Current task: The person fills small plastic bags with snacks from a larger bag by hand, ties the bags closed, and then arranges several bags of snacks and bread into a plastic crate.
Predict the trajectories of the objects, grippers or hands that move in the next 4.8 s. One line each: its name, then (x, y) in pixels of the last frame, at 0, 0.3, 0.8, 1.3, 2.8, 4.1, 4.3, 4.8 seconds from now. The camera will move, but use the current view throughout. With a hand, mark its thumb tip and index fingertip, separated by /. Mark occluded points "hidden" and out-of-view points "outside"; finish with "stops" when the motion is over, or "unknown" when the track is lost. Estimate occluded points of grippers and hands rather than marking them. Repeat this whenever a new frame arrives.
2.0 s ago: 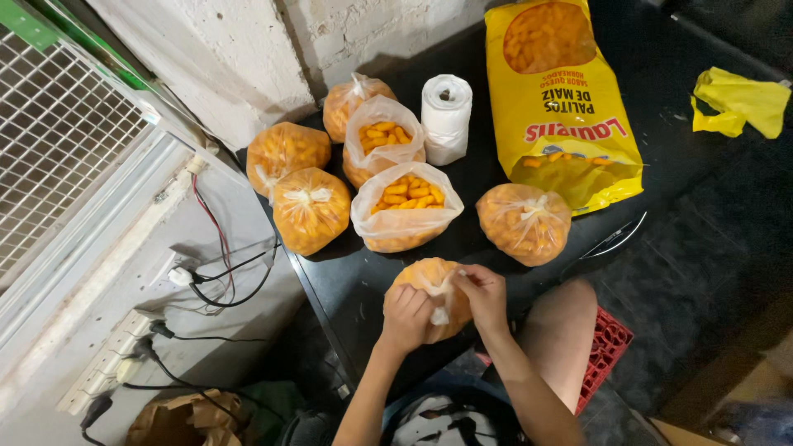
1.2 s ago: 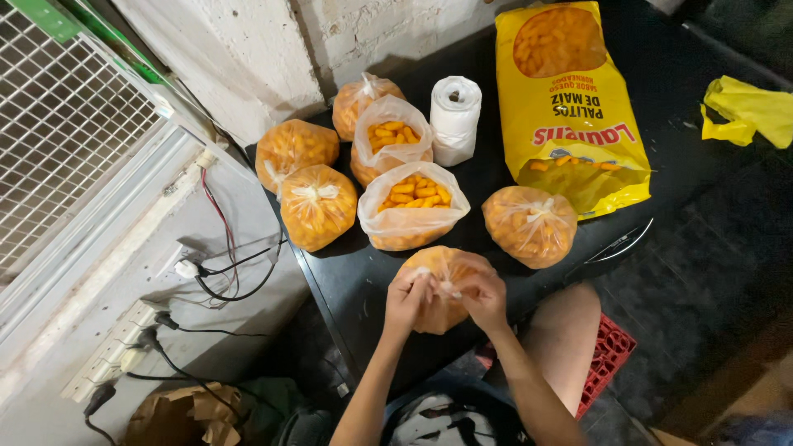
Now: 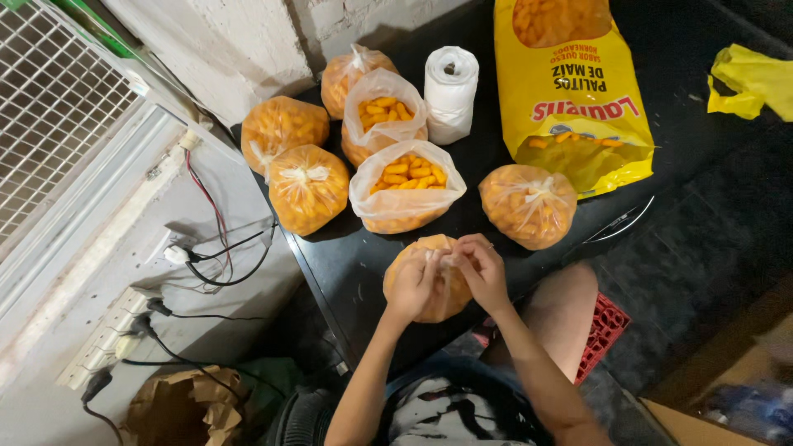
small clear bag of corn puffs: (429, 279) (434, 277) (428, 275) (426, 277) (433, 277) (490, 141) stops
small clear bag of corn puffs: (406, 190) (406, 190) (406, 190) (406, 190) (406, 190) (406, 190) (406, 195) (429, 224)
left hand: (445, 260)/(452, 268) (442, 267)/(444, 262) (449, 283)/(455, 279) (442, 279)/(452, 273) (437, 299)/(430, 306) (365, 249)/(364, 233) (374, 215)/(368, 202) (377, 228)/(381, 197)
right hand: (454, 261)/(454, 265) (450, 279)/(451, 278) (450, 284)/(456, 259) (442, 278)/(433, 251) (458, 267)/(460, 272) (457, 201)/(471, 176) (455, 209)/(453, 197) (476, 221)/(492, 212)

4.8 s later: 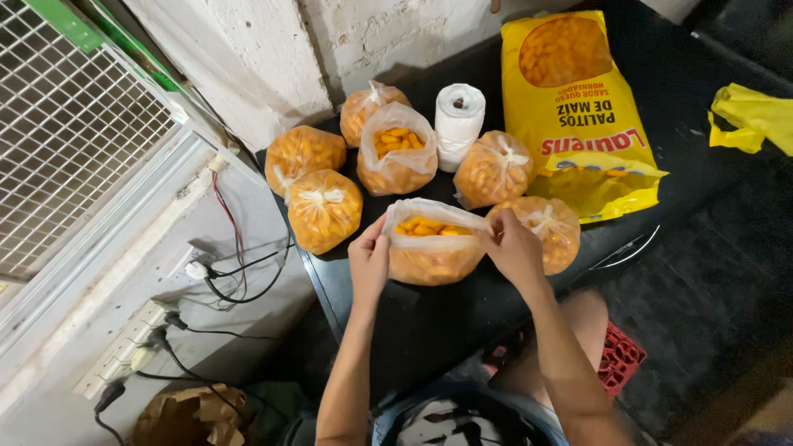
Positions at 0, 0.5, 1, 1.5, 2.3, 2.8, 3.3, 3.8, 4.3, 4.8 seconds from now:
small clear bag of corn puffs: (435, 244) (445, 269) (448, 315) (461, 299) (440, 292) (438, 281) (426, 274) stops
left hand: (385, 247)/(391, 217) (388, 290)/(398, 269) (393, 385)/(420, 302) (364, 283)/(360, 267) (396, 277)/(391, 276) (411, 331)/(401, 267) (458, 276)/(458, 275) (461, 279)/(464, 305) (442, 267)/(443, 289) (439, 263)/(454, 262)
right hand: (481, 243)/(496, 235) (508, 256)/(521, 255) (489, 337)/(488, 291) (525, 272)/(505, 257) (522, 255)/(523, 262) (493, 274)/(484, 254) (475, 242)/(461, 240) (478, 246)/(475, 251) (465, 270)/(457, 282) (439, 297)/(444, 290)

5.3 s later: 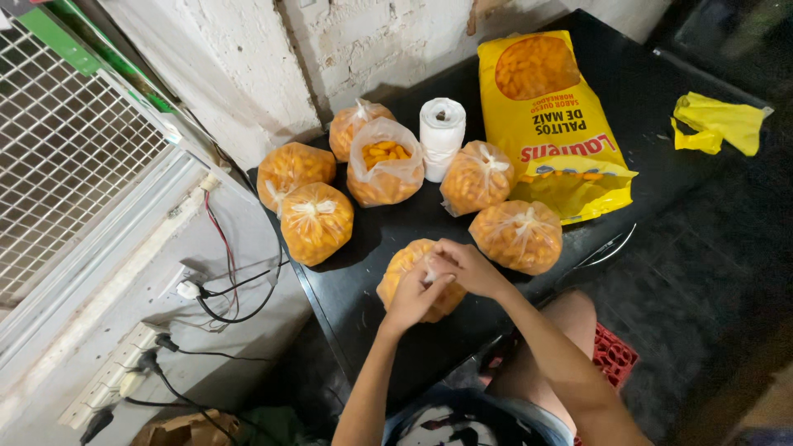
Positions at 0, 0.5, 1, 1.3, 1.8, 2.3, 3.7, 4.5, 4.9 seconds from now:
small clear bag of corn puffs: (420, 280) (438, 300) (404, 281) (426, 279) (422, 300) (424, 301) (425, 296) (437, 296) (436, 297)
left hand: (456, 286)/(439, 290) (419, 267)/(428, 280) (411, 269)/(420, 278) (431, 290)/(443, 289) (448, 305)/(446, 306) (460, 301)/(458, 301) (432, 335)/(440, 328) (437, 292)/(445, 289) (453, 314)/(450, 304)
right hand: (431, 270)/(433, 267) (438, 274)/(455, 266) (431, 299)/(448, 293) (456, 283)/(452, 249) (431, 294)/(429, 270) (436, 294)/(442, 292) (455, 256)/(450, 272) (439, 307)/(444, 302) (442, 305)/(444, 302)

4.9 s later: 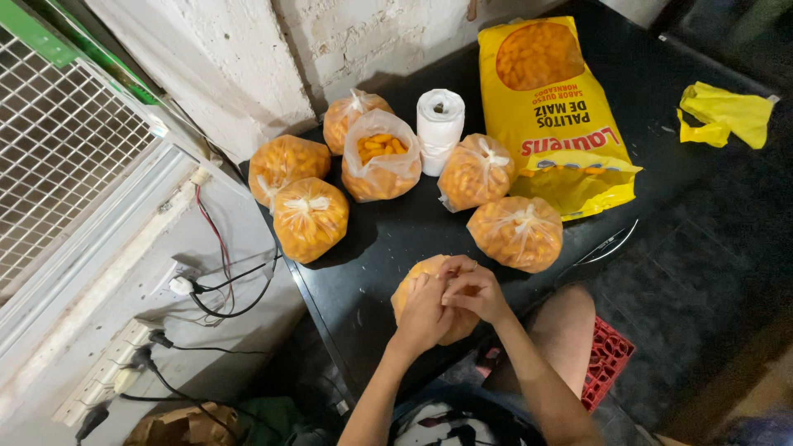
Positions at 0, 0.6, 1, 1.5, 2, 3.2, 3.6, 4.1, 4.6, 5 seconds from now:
small clear bag of corn puffs: (435, 299) (436, 299) (437, 292) (425, 282) (426, 289) (426, 294) (423, 296) (427, 267) (465, 237) (464, 245)
left hand: (453, 315)/(449, 305) (441, 284)/(450, 296) (439, 280)/(445, 280) (442, 292)/(446, 286) (433, 291)/(440, 278) (423, 285)/(418, 290) (416, 297)/(420, 298) (413, 299)/(406, 289) (387, 264)/(376, 245) (378, 164)/(358, 146)
right hand: (441, 308)/(444, 304) (446, 291)/(443, 280) (445, 286)/(457, 292) (452, 290)/(453, 284) (444, 293)/(440, 270) (434, 283)/(433, 281) (430, 282)/(434, 288) (449, 250)/(452, 246) (441, 282)/(433, 247) (454, 325)/(450, 304)

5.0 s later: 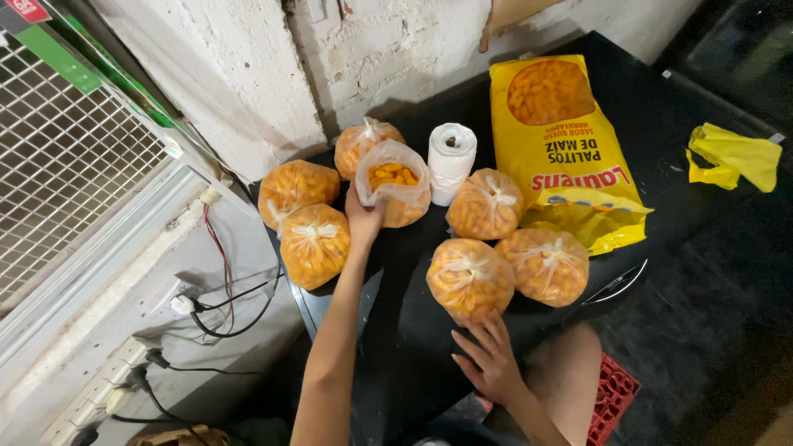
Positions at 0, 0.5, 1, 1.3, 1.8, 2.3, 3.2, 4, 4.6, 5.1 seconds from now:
small clear bag of corn puffs: (393, 183) (397, 190) (389, 287) (386, 304) (382, 335) (395, 333) (401, 337) (401, 333) (402, 330) (400, 338)
left hand: (388, 195)/(368, 176) (369, 196)/(370, 185) (337, 309)/(325, 298) (340, 343)/(328, 317) (351, 365)/(346, 348) (331, 357)/(317, 351) (406, 328)/(398, 334) (427, 338)/(427, 357) (421, 323)/(421, 346) (428, 339)/(443, 329)
right hand: (458, 362)/(454, 340) (465, 370)/(455, 355) (452, 349)/(453, 331) (422, 333)/(426, 301) (450, 314)/(441, 312) (449, 312)/(461, 302) (461, 290)/(443, 287) (445, 294)/(444, 305) (438, 334)/(435, 337) (404, 370)/(419, 366)

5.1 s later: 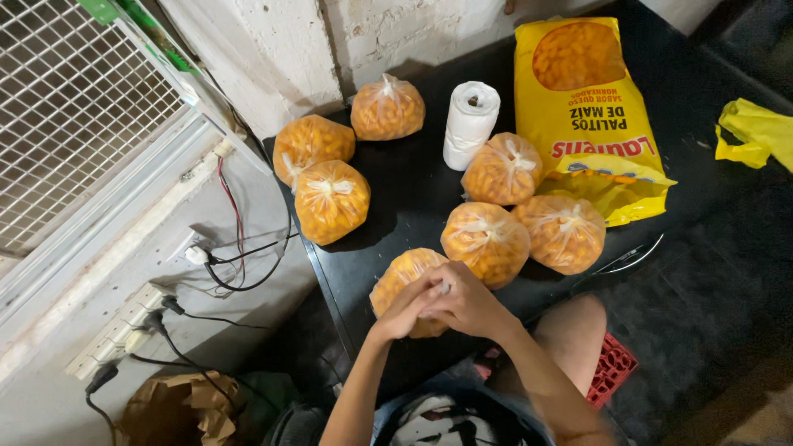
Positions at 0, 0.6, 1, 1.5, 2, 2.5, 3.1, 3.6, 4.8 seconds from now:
left hand: (442, 293)/(457, 286) (446, 306)/(445, 310) (435, 299)/(433, 312) (418, 281)/(430, 286) (445, 293)/(440, 287) (444, 301)/(445, 301) (441, 307)/(442, 293) (434, 308)/(436, 301) (408, 324)/(409, 324)
right hand: (418, 320)/(432, 319) (426, 297)/(421, 266) (439, 292)/(447, 285) (437, 313)/(458, 314) (448, 307)/(473, 304) (440, 294)/(432, 278) (437, 303)/(439, 270) (432, 283)/(438, 296) (414, 258)/(414, 261)

